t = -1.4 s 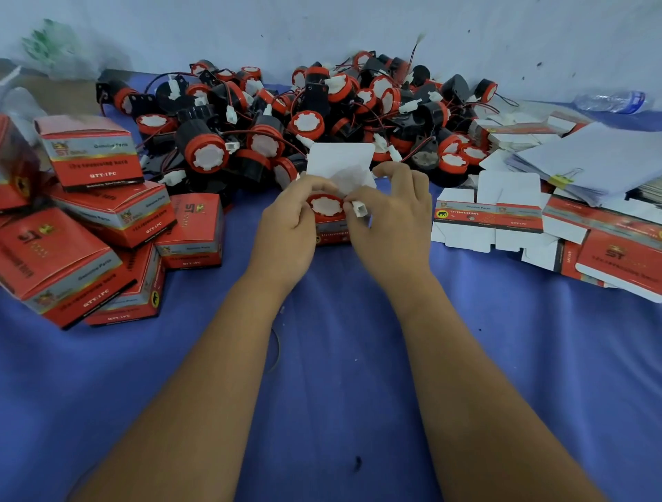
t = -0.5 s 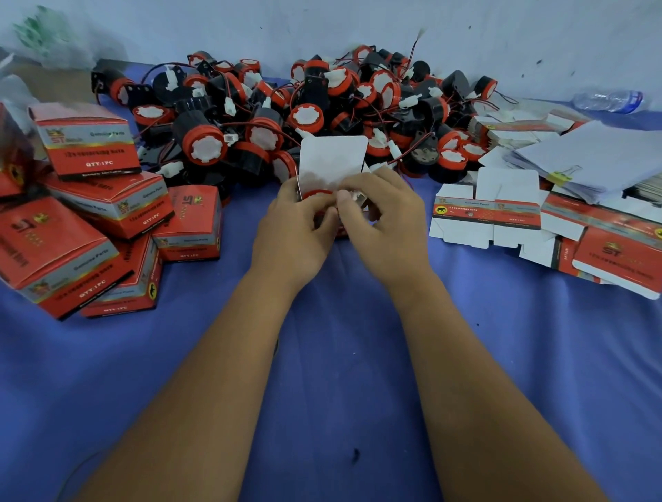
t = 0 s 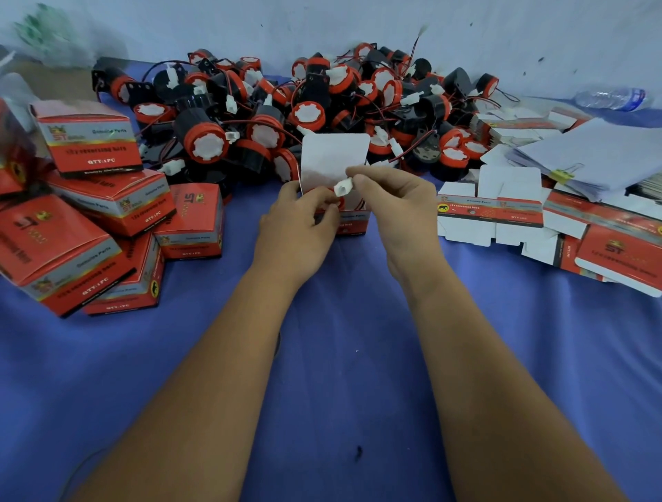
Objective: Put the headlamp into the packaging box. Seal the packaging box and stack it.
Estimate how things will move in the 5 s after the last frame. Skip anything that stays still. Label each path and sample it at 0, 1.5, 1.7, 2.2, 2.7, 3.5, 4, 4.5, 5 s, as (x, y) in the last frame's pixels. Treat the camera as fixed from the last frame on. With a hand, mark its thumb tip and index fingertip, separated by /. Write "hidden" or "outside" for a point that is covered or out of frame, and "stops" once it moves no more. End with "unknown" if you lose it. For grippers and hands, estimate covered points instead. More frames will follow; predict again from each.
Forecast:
red cardboard packaging box: (339, 212) (339, 209) (343, 213) (343, 210) (323, 212) (319, 215) (324, 216) (325, 216) (324, 222)
red and black headlamp with wire: (325, 207) (332, 203) (329, 202) (320, 201) (312, 199) hidden hidden hidden hidden
left hand: (332, 202)/(339, 187) (343, 205)/(345, 174) (339, 206)/(351, 177) (337, 206)/(348, 182) (269, 175)/(282, 159) (293, 190)/(309, 192) (316, 220)/(314, 198) (317, 200)/(319, 187) (318, 199)/(320, 192)
right hand: (360, 183)/(350, 173) (360, 202)/(349, 208) (372, 199)/(357, 207) (362, 194)/(350, 187) (343, 196)/(334, 192) (364, 210)/(339, 200) (329, 217)/(323, 188) (334, 203)/(328, 184) (336, 202)/(321, 192)

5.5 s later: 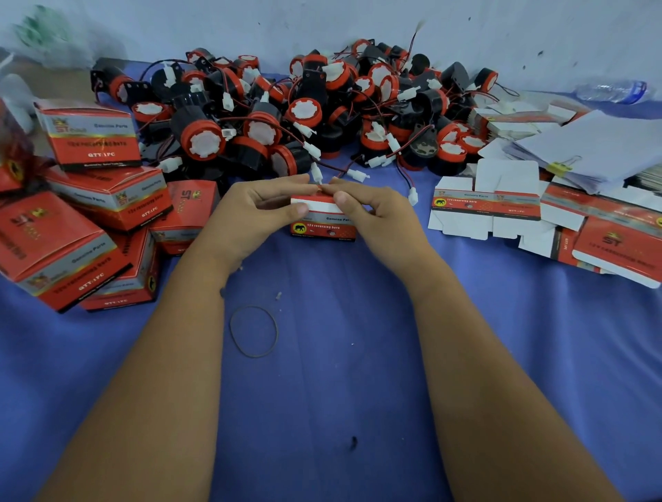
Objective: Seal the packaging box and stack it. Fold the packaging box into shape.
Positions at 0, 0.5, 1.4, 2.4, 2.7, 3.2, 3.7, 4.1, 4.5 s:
red cardboard packaging box: (323, 215) (326, 215) (315, 201) (157, 237) stops
red cardboard packaging box: (485, 203) (485, 203) (485, 203) (484, 202) (382, 209) (335, 197) (298, 184) (314, 176) (335, 176)
left hand: (307, 206)/(315, 185) (306, 208)/(318, 191) (283, 192)/(300, 179) (239, 189)/(232, 173) (307, 199)/(325, 196) (297, 180)/(304, 162) (258, 143)/(268, 150) (279, 153)/(295, 156) (320, 169)/(321, 159)
right hand: (338, 193)/(323, 185) (356, 203)/(334, 188) (326, 201)/(332, 178) (421, 211)/(448, 207) (388, 200)/(400, 186) (326, 212)/(334, 199) (307, 215)/(311, 205) (344, 207)/(332, 199) (378, 195)/(365, 196)

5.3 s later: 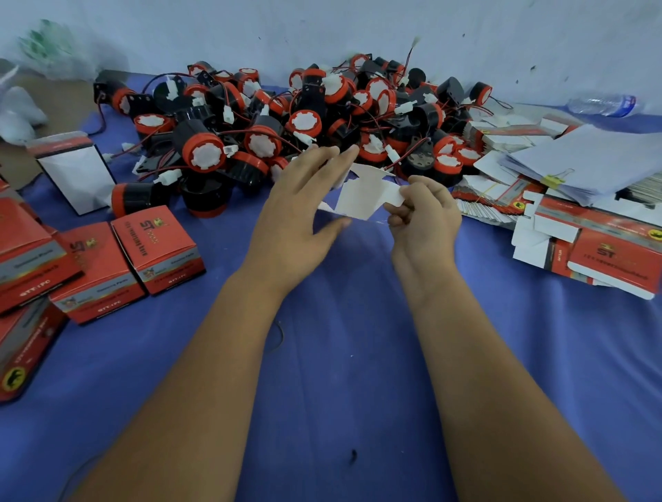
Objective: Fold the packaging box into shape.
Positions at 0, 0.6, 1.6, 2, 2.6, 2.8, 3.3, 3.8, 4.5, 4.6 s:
red cardboard packaging box: (357, 194) (332, 191) (340, 205) (338, 209) (335, 212) (334, 213) (333, 212) (335, 216) stops
left hand: (345, 217)/(345, 144) (331, 190)/(325, 149) (293, 161)/(331, 155) (313, 169)/(335, 153) (310, 170)/(335, 162) (308, 170)/(335, 162) (308, 173)/(331, 163) (313, 187)/(320, 156) (312, 184)/(334, 188) (317, 194)/(330, 180)
right hand: (400, 192)/(405, 180) (355, 172)/(368, 149) (359, 194)/(352, 168) (358, 204)/(345, 164) (360, 196)/(369, 173) (364, 205)/(363, 177) (360, 202)/(350, 168) (359, 181)/(347, 169) (352, 187)/(344, 189) (343, 199)/(342, 190)

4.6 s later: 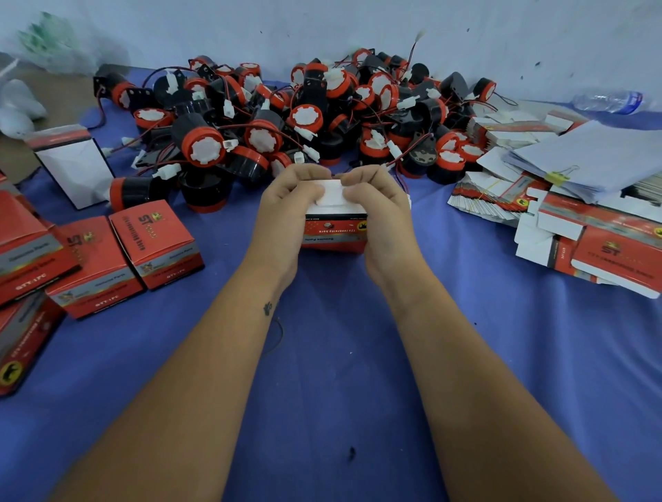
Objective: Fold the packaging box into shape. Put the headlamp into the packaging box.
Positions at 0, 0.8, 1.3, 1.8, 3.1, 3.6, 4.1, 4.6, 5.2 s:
red cardboard packaging box: (335, 215) (332, 213) (326, 217) (314, 213) (312, 214) (313, 214) stops
red and black headlamp with wire: (419, 155) (419, 155) (419, 155) (419, 155) (364, 178) (367, 199) (361, 196) (388, 176) (313, 177)
left hand: (318, 189)/(330, 174) (285, 164)/(312, 160) (305, 175)/(312, 154) (278, 177)/(288, 157) (282, 189)/(289, 181) (286, 193)/(289, 181) (289, 195)/(292, 180) (294, 183)/(293, 173) (266, 168)/(290, 159)
right hand: (344, 194)/(343, 185) (373, 168)/(348, 180) (339, 187)/(332, 194) (344, 210)/(340, 176) (467, 195)/(478, 195) (409, 198)/(434, 157) (375, 207)/(381, 217) (406, 195)/(401, 197) (353, 191)/(342, 189)

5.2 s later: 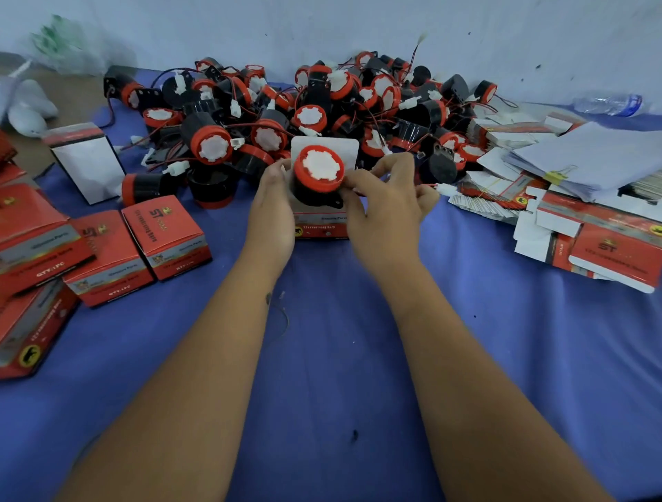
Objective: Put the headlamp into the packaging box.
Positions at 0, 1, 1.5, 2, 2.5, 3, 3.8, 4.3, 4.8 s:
red and black headlamp with wire: (318, 174) (311, 200) (314, 202) (320, 204) (321, 203) (318, 202) (316, 202) (312, 200) (311, 199)
left hand: (273, 166)/(295, 157) (320, 195)/(306, 165) (323, 196)/(309, 173) (330, 199)/(314, 175) (328, 198)/(313, 182) (323, 198)/(313, 180) (362, 218)/(314, 166) (337, 212)/(315, 172) (329, 210)/(315, 172)
right hand: (356, 188)/(346, 187) (432, 176)/(468, 172) (381, 158)/(383, 182) (354, 186)/(356, 193) (356, 199)/(342, 185) (354, 202)/(344, 195) stops

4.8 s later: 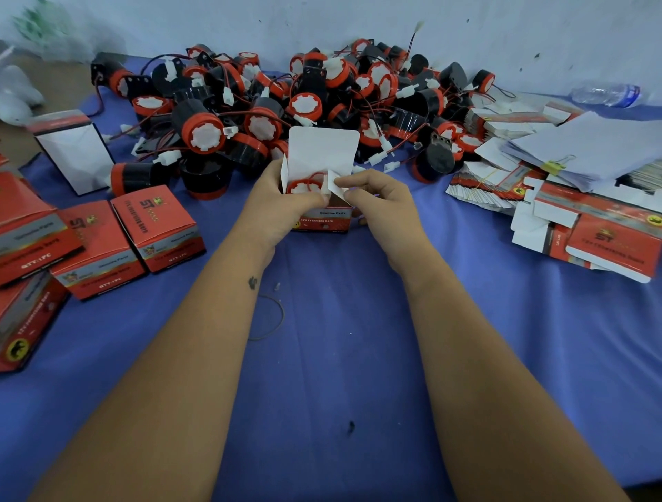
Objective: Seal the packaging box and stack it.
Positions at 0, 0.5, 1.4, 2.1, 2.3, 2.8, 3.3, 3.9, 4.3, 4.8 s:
left hand: (325, 200)/(311, 162) (341, 198)/(310, 161) (336, 196)/(300, 157) (337, 185)/(307, 160) (335, 178)/(313, 165) (312, 171)/(313, 162) (299, 172)/(314, 165) (311, 191)/(316, 179) (304, 194)/(318, 179) (309, 203)/(310, 171)
right hand: (349, 193)/(336, 186) (338, 183)/(327, 175) (357, 186)/(340, 163) (354, 191)/(345, 171) (351, 188)/(344, 165) (344, 190)/(337, 174) (346, 190)/(359, 151) (362, 201)/(340, 187) (343, 197)/(334, 192) (327, 202)/(329, 183)

